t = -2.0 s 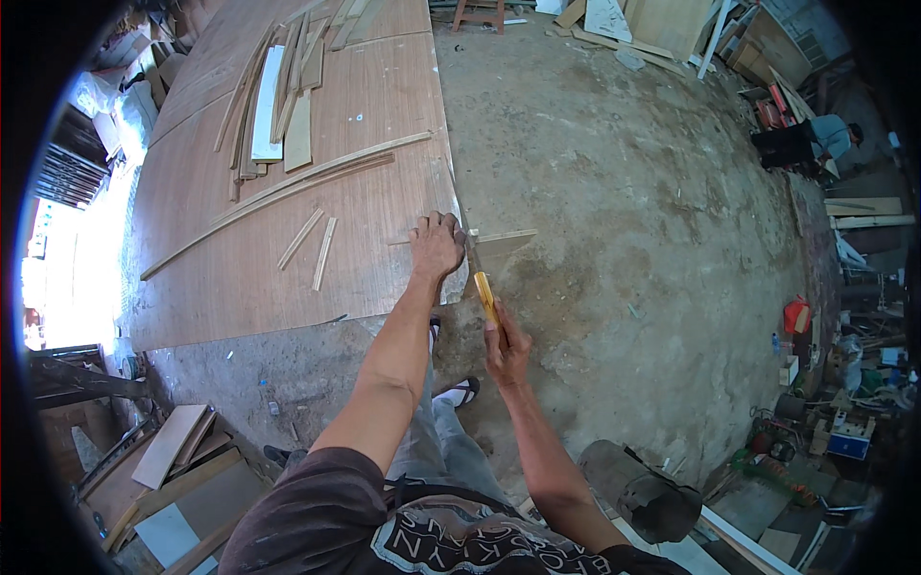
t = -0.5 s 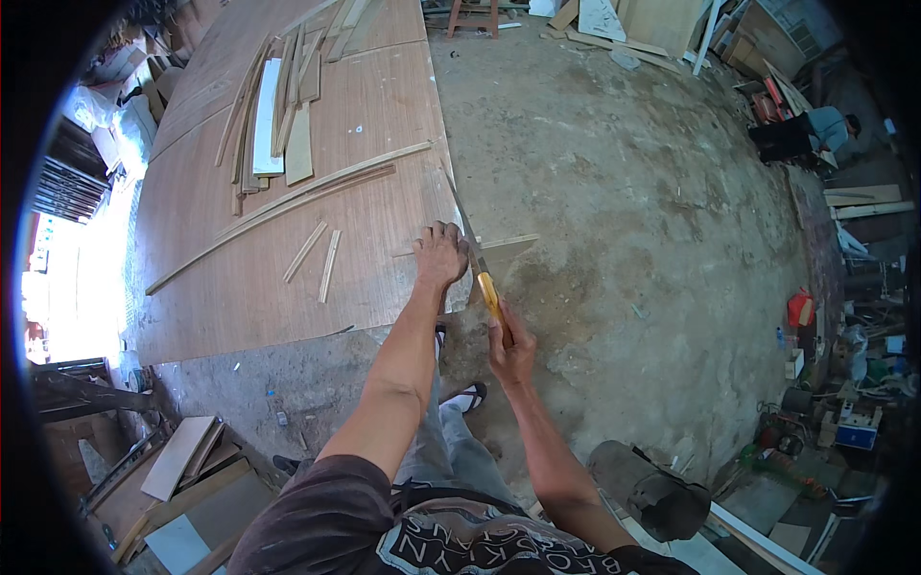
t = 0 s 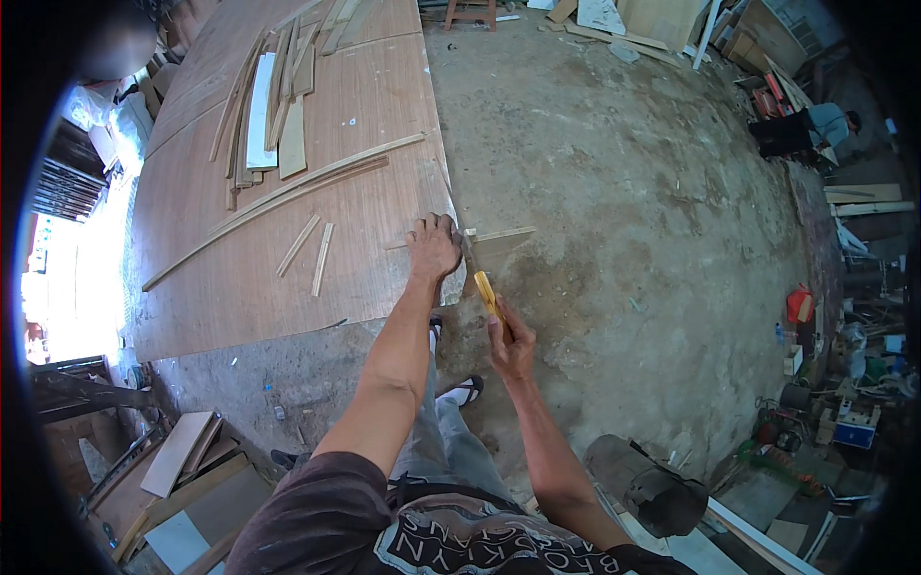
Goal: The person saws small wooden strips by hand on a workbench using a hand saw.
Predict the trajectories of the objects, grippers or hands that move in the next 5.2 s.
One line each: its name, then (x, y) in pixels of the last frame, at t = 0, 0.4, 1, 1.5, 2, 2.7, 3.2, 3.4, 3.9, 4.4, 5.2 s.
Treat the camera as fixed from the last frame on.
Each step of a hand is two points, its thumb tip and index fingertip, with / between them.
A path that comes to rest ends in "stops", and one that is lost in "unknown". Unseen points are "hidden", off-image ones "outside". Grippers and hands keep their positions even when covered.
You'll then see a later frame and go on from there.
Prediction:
hand saw with yellow handle: (476, 264) (490, 280) (507, 293) (481, 275) (515, 307) (515, 340) (504, 284) (509, 280) (502, 247) (468, 206) (458, 202)
left hand: (459, 236)/(448, 225) (460, 234)/(450, 223) (464, 234)/(451, 226) (463, 238)/(451, 226) (463, 235)/(450, 226) (463, 234)/(450, 226) (459, 234)/(454, 224) (457, 229)/(457, 221) (461, 238)/(459, 222) (472, 244)/(456, 207) (464, 245)/(467, 209)
right hand: (494, 317)/(500, 297) (507, 334)/(512, 315) (528, 360)/(538, 341) (494, 337)/(501, 319) (523, 369)/(533, 352) (528, 387)/(536, 374) (517, 349)/(533, 322) (520, 345)/(537, 320) (512, 295)/(531, 269) (482, 211)/(497, 209) (462, 201)/(478, 207)

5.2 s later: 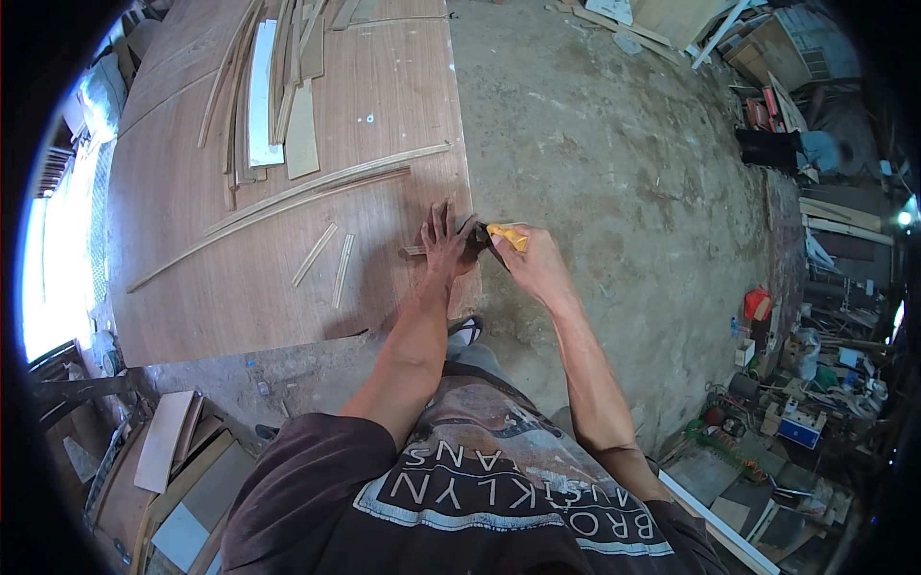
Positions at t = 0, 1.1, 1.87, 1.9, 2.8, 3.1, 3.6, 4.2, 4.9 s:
hand saw with yellow handle: (491, 236) (495, 241) (516, 270) (517, 266) (494, 257) (490, 260) (490, 273) (520, 285) (501, 269)
left hand: (466, 244)/(475, 213) (477, 249)/(470, 217) (470, 241)/(465, 224) (466, 242)/(461, 225) (466, 248)/(459, 235) stops
right hand: (498, 239)/(506, 240) (497, 245)/(503, 239) (527, 317)/(529, 302) (525, 318)/(528, 302) (504, 304)/(508, 287) (500, 310)/(505, 292) (506, 327)/(510, 310) (535, 334)/(537, 320) (515, 296)/(521, 283)

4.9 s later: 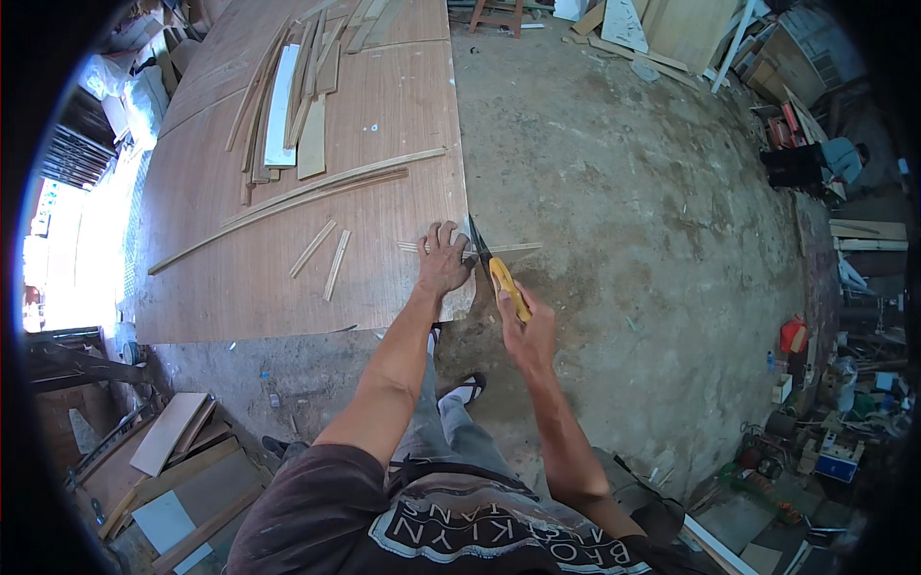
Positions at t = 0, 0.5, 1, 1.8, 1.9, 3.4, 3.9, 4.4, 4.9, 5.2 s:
hand saw with yellow handle: (491, 264) (493, 258) (497, 256) (493, 242) (494, 235) (498, 246) (555, 282) (464, 167) (398, 168) (394, 160)
short notched wooden strip: (442, 250) (445, 249) (445, 250) (451, 244) (452, 244) (453, 243) (444, 258) (386, 160) (358, 153) (381, 154)
left hand: (473, 262)/(465, 243) (475, 260)/(467, 242) (472, 261)/(468, 243) (480, 262)/(475, 230) (480, 262)/(474, 226) (485, 262)/(485, 232) (471, 267)/(485, 252) (395, 156)/(389, 144) (375, 143)/(355, 135) (403, 144)/(383, 138)
right hand: (503, 292)/(514, 283) (509, 286)/(517, 278) (509, 257)/(512, 270) (499, 228)/(505, 253) (500, 231)/(506, 251) (501, 246)/(504, 252) (570, 304)/(576, 298) (459, 229)/(464, 199) (433, 244)/(405, 230) (415, 160)/(404, 153)

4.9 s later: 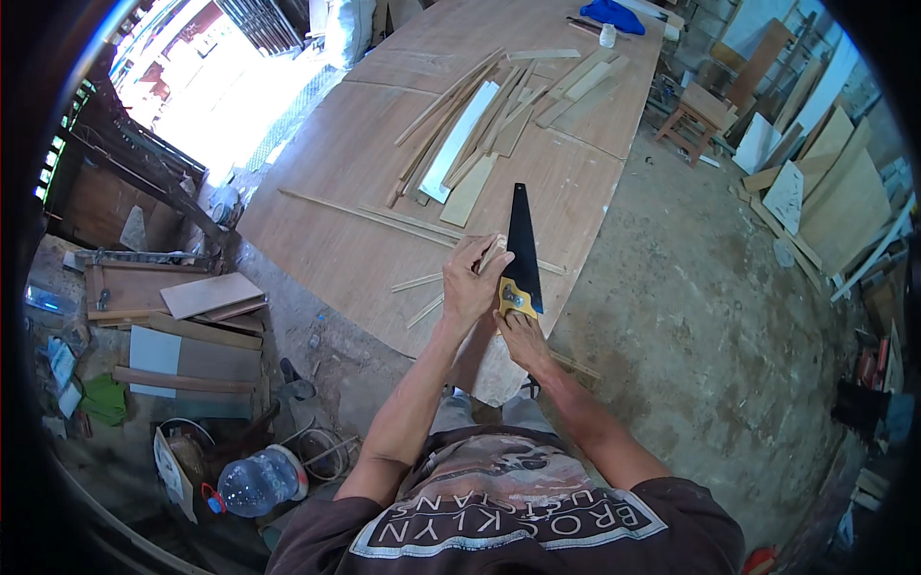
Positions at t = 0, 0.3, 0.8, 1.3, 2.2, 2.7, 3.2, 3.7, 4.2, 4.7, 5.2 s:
short notched wooden strip: (489, 253) (506, 263) (545, 296) (509, 319) (489, 331) (492, 327) (486, 313) (489, 314) (484, 317) (473, 316) (469, 317)
short thin wooden strip: (424, 312) (424, 312) (424, 312) (424, 312) (424, 312) (469, 305) (481, 315) (487, 319) (479, 318) (454, 309) (454, 310)
left hand: (506, 254)/(495, 235) (526, 266)/(515, 250) (553, 298)/(553, 293) (544, 291)/(543, 314) (477, 331)/(478, 330) (468, 321)/(467, 313) (485, 325)/(485, 320) (491, 317)/(490, 322) (481, 315)/(483, 320) (458, 304)/(461, 313) (457, 305)/(456, 309)
right hand: (511, 334)/(497, 311) (531, 276)/(527, 263) (563, 270)/(558, 279) (565, 291)/(556, 296) (489, 318)/(492, 316) (482, 332)/(484, 325) (488, 330)/(487, 327) (495, 335)/(494, 328) stops

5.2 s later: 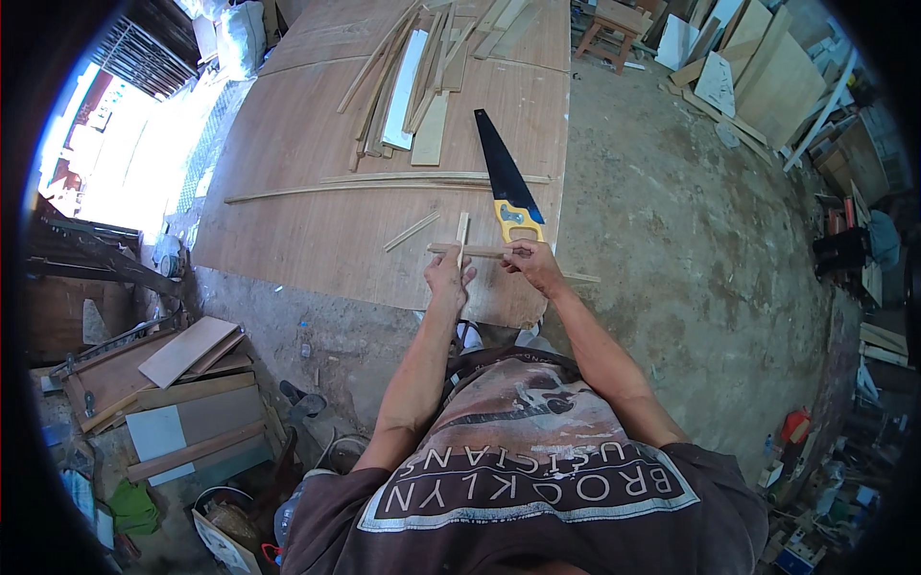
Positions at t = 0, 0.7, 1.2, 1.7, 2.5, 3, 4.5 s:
short notched wooden strip: (472, 252) (483, 250) (479, 246) (474, 251) (454, 259) (455, 262) (467, 260)
left hand: (455, 244)/(454, 250) (466, 243)/(444, 253) (469, 241)/(439, 244) (460, 247)/(431, 243) (440, 259)/(412, 257) (440, 261)/(424, 257) (403, 242)/(397, 234)
right hand: (505, 255)/(502, 249) (513, 248)/(513, 246) (512, 246)/(513, 242) (503, 266)/(507, 249) (484, 275)/(484, 252) (479, 265)/(478, 256) (509, 278)/(515, 258)

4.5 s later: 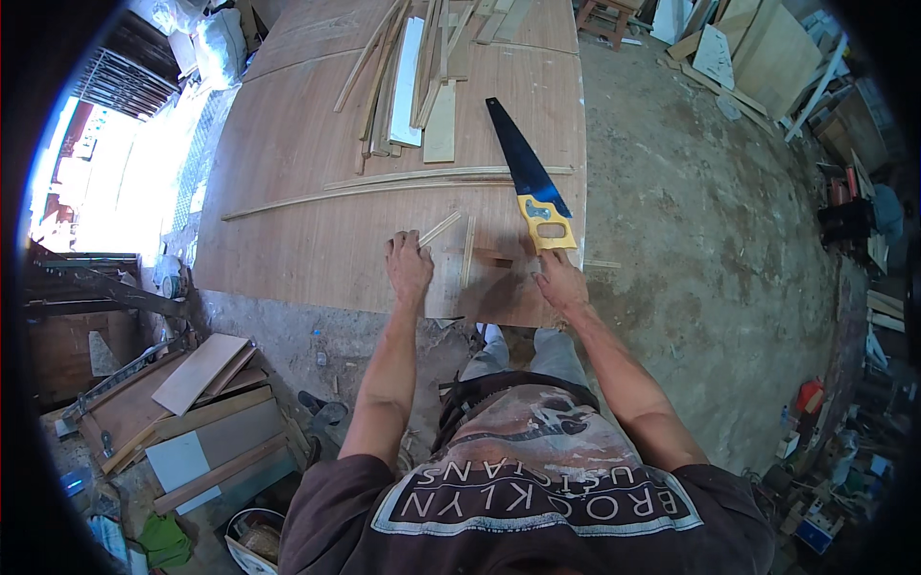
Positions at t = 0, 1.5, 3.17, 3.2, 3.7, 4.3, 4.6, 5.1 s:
short notched wooden strip: (489, 260) (452, 258) stops
short thin wooden strip: (468, 249) (451, 256) (444, 257) (445, 257) (441, 260) (438, 260) (444, 257) (446, 259)
short thin wooden strip: (436, 230) (437, 256) stops
left hand: (419, 246)/(413, 238) (437, 280)/(424, 268) (434, 263)/(433, 263) stops
right hand: (535, 276)/(540, 254) (476, 266)/(477, 262) (482, 272)/(477, 257) (482, 272)/(477, 258) (477, 265)/(476, 265) stops

